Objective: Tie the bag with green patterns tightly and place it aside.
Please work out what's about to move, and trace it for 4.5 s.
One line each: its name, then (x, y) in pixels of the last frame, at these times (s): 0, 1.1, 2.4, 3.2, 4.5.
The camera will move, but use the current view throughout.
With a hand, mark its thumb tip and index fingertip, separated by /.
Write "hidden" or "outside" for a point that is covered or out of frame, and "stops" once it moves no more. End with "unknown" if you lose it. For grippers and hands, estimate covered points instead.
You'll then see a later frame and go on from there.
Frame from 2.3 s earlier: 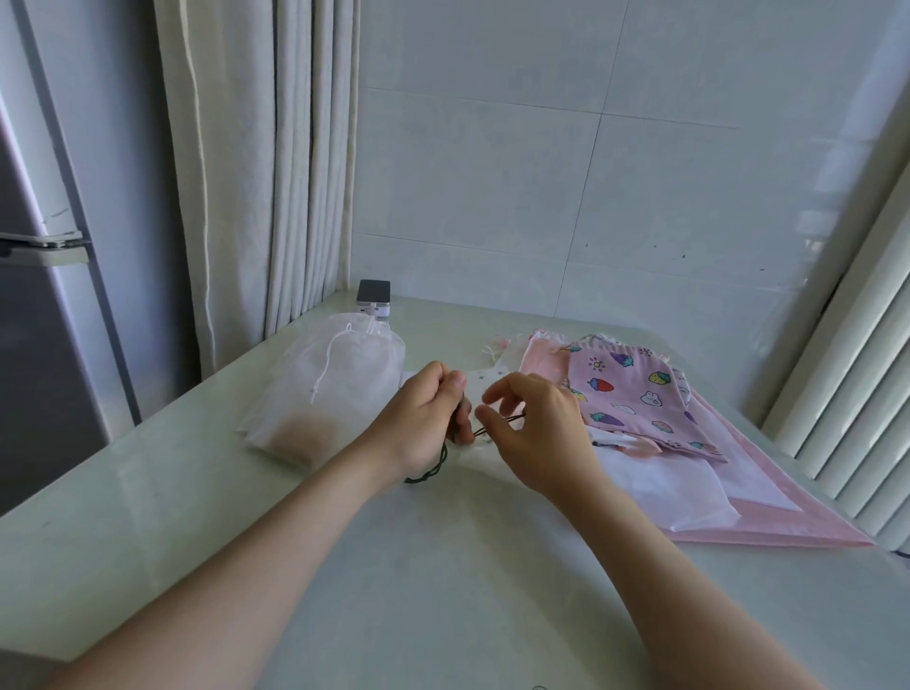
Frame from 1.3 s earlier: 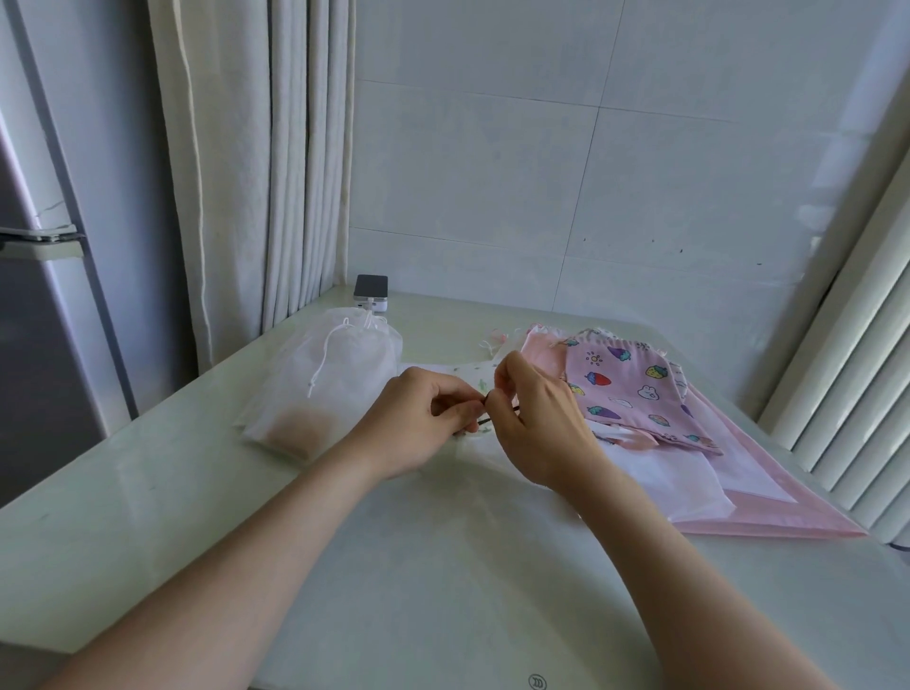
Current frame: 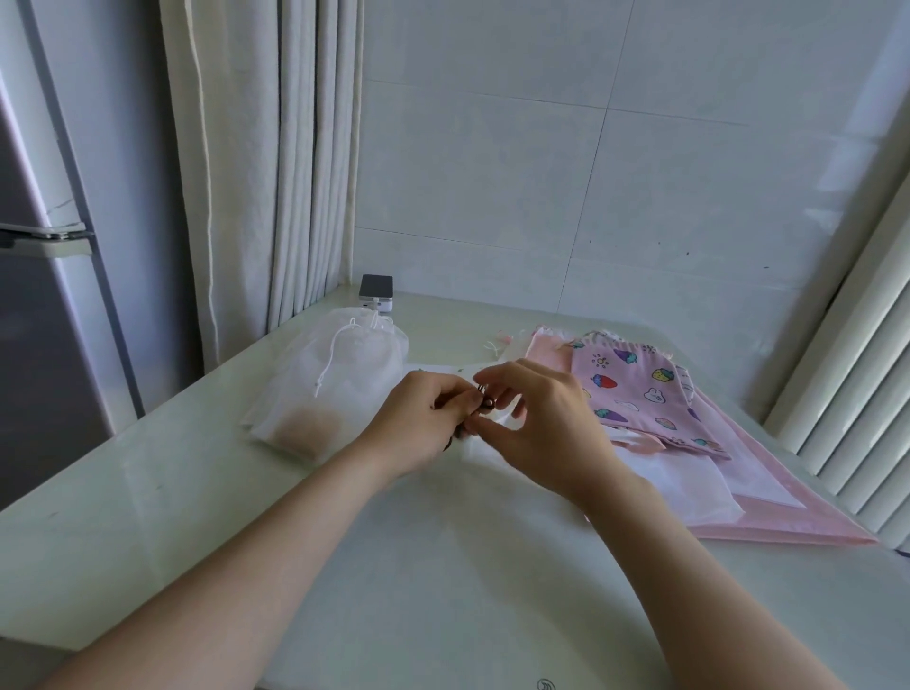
translucent drawstring bag with green cactus print: (464, 384) (470, 386) (470, 390) (473, 391) (470, 354)
left hand: (474, 390)/(484, 415) (465, 402)/(456, 388) (432, 339)/(448, 373) (455, 373)/(422, 387) (428, 332)/(430, 336)
right hand: (476, 419)/(476, 390) (492, 403)/(481, 409) (504, 387)/(496, 395) (522, 396)/(517, 404) (528, 372)/(552, 324)

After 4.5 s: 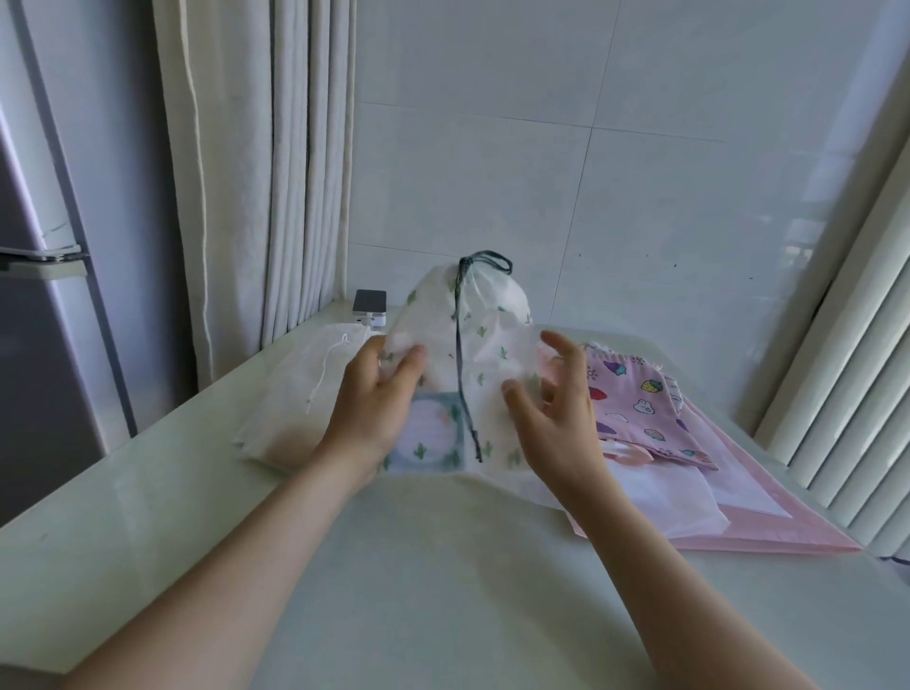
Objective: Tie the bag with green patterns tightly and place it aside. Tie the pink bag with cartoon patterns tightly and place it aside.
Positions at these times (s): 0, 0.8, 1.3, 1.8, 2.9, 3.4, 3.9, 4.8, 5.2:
translucent drawstring bag with green cactus print: (458, 370) (322, 415) (298, 405) stops
pink drawstring bag with cartoon strawberries: (633, 403) (633, 403) (633, 403) (628, 401) (494, 385) (491, 374) (484, 396) (497, 395) (502, 386)
left hand: (417, 348)/(419, 352) (353, 403)/(332, 368) (331, 414)/(319, 358) (499, 444)/(508, 443) (463, 428)/(441, 346) (432, 354)/(444, 344) (432, 399)/(455, 376) (517, 439)/(458, 432) (448, 364)/(446, 387)
right hand: (515, 386)/(538, 339) (419, 421)/(395, 396) (472, 413)/(452, 402) (590, 428)/(597, 423) (560, 400)/(551, 383) (520, 424)/(539, 354) (509, 387)/(514, 384) (568, 367)/(547, 366) (588, 383)/(565, 362)

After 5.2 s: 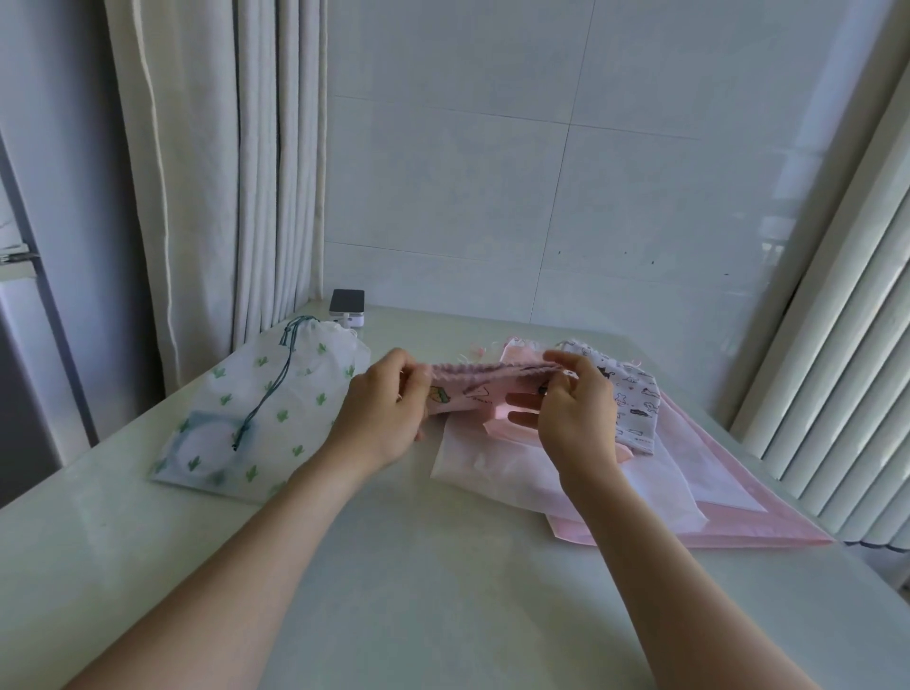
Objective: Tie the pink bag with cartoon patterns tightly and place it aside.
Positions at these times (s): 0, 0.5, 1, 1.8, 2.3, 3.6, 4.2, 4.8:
pink drawstring bag with cartoon strawberries: (481, 387) (450, 390) (453, 404) (452, 407) (453, 409) (451, 431) stops
left hand: (425, 366)/(423, 389) (330, 343)/(361, 355) (405, 346)/(400, 361) (406, 373)/(391, 392) (402, 382)/(409, 385) (465, 409)/(466, 374) (462, 422)/(449, 394) (449, 407)/(449, 403)
right hand: (567, 383)/(544, 361) (578, 382)/(561, 359) (532, 386)/(504, 385) (534, 405)/(526, 416) (525, 398)/(514, 397) (499, 389)/(475, 367) (485, 395)/(484, 376) (476, 410)/(475, 432)

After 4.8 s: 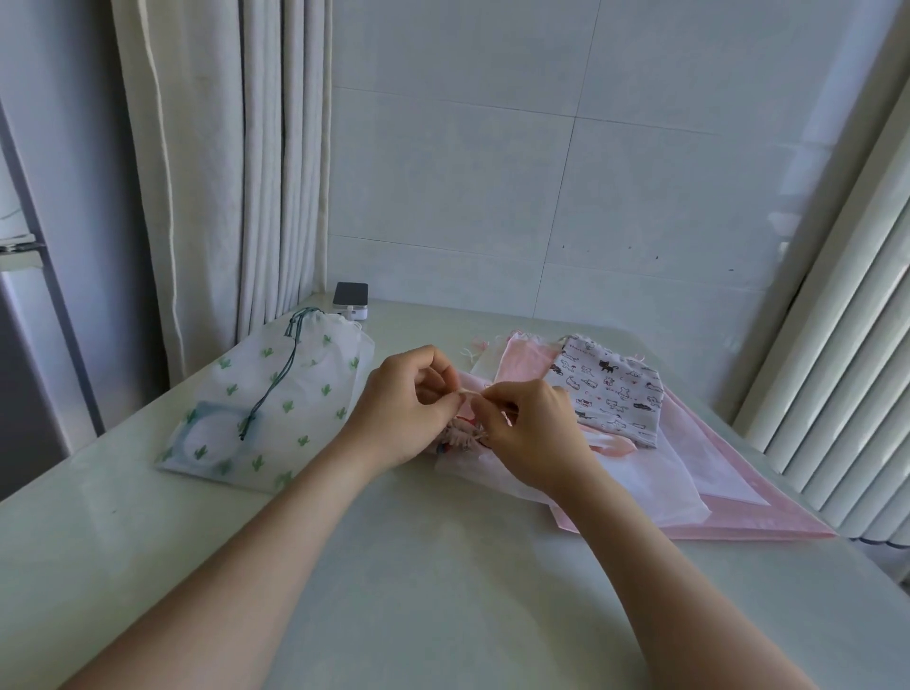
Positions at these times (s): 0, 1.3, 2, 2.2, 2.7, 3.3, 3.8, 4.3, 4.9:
left hand: (454, 398)/(454, 395) (438, 364)/(419, 365) (457, 383)/(439, 395) (448, 389)/(436, 403) (433, 377)/(429, 398) (445, 388)/(435, 409) (441, 367)/(434, 401) (451, 374)/(453, 400) (464, 374)/(480, 387)
right hand: (480, 401)/(480, 424) (469, 386)/(468, 400) (509, 378)/(495, 388) (485, 380)/(485, 405) (496, 394)/(485, 408) (487, 407)/(498, 426) (476, 384)/(470, 402) (468, 411)/(473, 431) (475, 392)/(471, 398)

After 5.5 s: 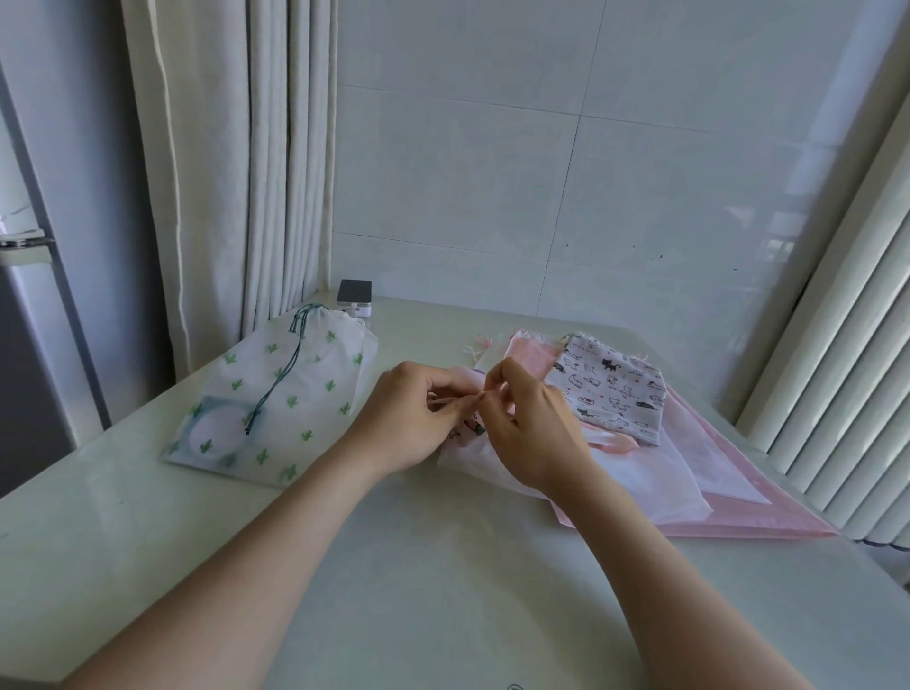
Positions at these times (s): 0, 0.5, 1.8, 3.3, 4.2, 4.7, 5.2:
left hand: (477, 394)/(496, 394) (468, 411)/(478, 419) (464, 413)/(499, 407) (469, 397)/(468, 392) (438, 374)/(421, 412) (471, 381)/(471, 397) (426, 363)/(423, 400)
right hand: (489, 395)/(488, 398) (497, 400)/(482, 391) (481, 404)/(464, 395) (481, 399)/(472, 413) (484, 391)/(474, 394) stops

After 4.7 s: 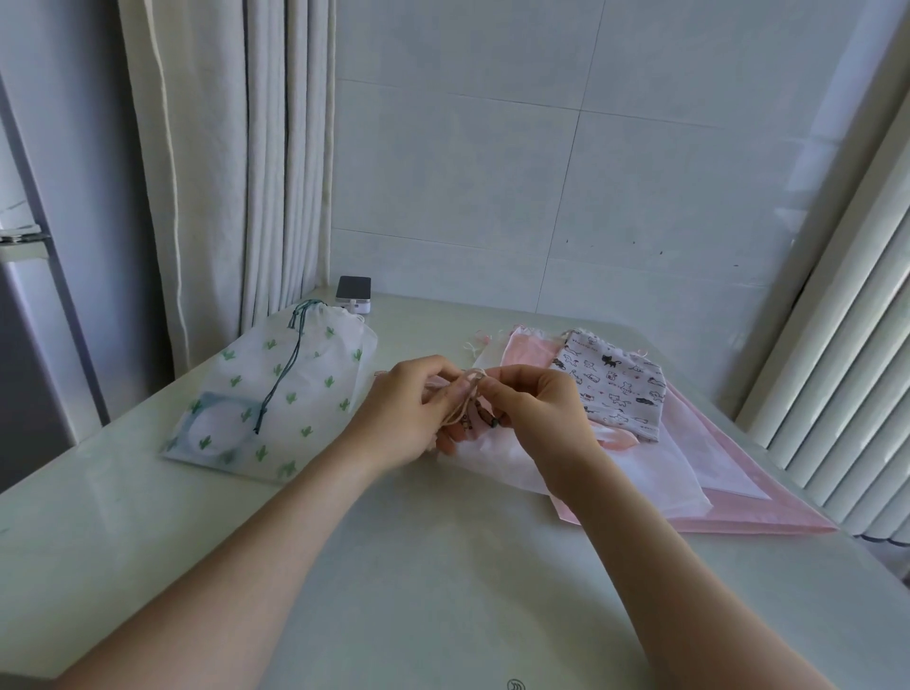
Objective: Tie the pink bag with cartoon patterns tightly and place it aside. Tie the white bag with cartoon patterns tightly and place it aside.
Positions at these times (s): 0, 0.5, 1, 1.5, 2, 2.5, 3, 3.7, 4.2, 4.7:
pink drawstring bag with cartoon strawberries: (461, 411) (456, 411) (451, 409) (459, 403) (471, 374) (465, 360) (347, 379) (286, 403) (288, 387) (275, 381)
left hand: (471, 376)/(470, 393) (425, 359)/(423, 396) (407, 379)/(388, 381) (412, 386)/(396, 375) (424, 361)/(431, 352) (427, 326)/(433, 325) (292, 308)/(286, 294) (334, 375)/(298, 361) (349, 389)/(307, 342) (412, 363)/(425, 346)
right hand: (484, 383)/(475, 390) (481, 399)/(477, 392) (494, 406)/(478, 406) (507, 396)/(493, 394) (531, 349)/(521, 352) (512, 345)/(532, 303) (393, 344)/(393, 309) (380, 386)/(371, 357) (399, 386)/(377, 377) (454, 356)/(435, 343)

